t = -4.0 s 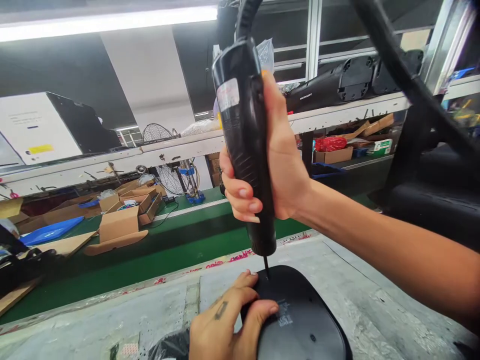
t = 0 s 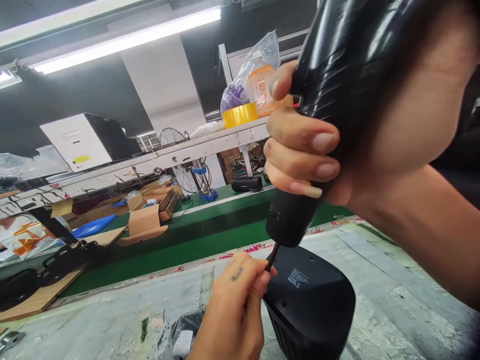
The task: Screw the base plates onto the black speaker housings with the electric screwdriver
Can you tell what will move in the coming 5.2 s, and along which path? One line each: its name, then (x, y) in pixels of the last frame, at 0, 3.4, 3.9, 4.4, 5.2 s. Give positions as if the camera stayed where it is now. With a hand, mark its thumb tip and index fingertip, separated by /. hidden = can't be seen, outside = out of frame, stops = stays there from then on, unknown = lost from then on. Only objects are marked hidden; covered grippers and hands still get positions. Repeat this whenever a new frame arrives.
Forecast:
black electric screwdriver: (337, 105) (293, 108) (250, 135) (250, 146) (295, 100)

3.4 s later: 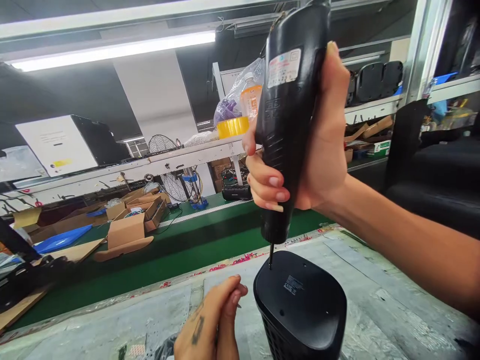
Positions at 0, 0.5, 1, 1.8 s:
black electric screwdriver: (289, 125) (249, 146) (249, 156) (295, 119)
right hand: (343, 37)/(257, 156) (274, 81)/(243, 176) (286, 85)/(227, 171) outside/(234, 151)

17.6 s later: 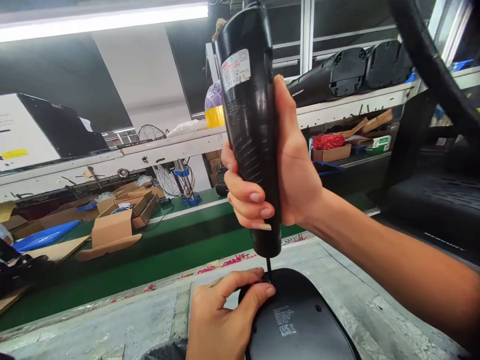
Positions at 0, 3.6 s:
black speaker housing: (299, 328) outside
black base plate: (297, 320) (305, 347)
left hand: (267, 283)/(267, 281) (240, 345)/(239, 358)

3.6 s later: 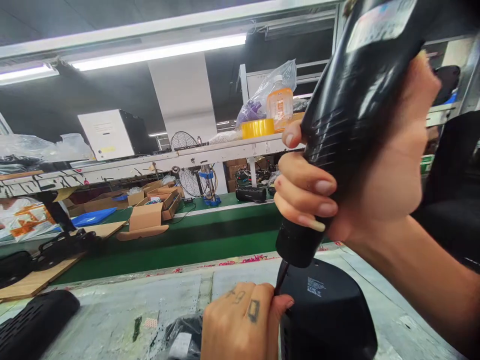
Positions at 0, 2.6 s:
black electric screwdriver: (345, 120) (384, 99)
left hand: (274, 294)/(272, 304) (280, 295)/(285, 296)
right hand: (403, 71)/(301, 147) (458, 14)/(309, 119)

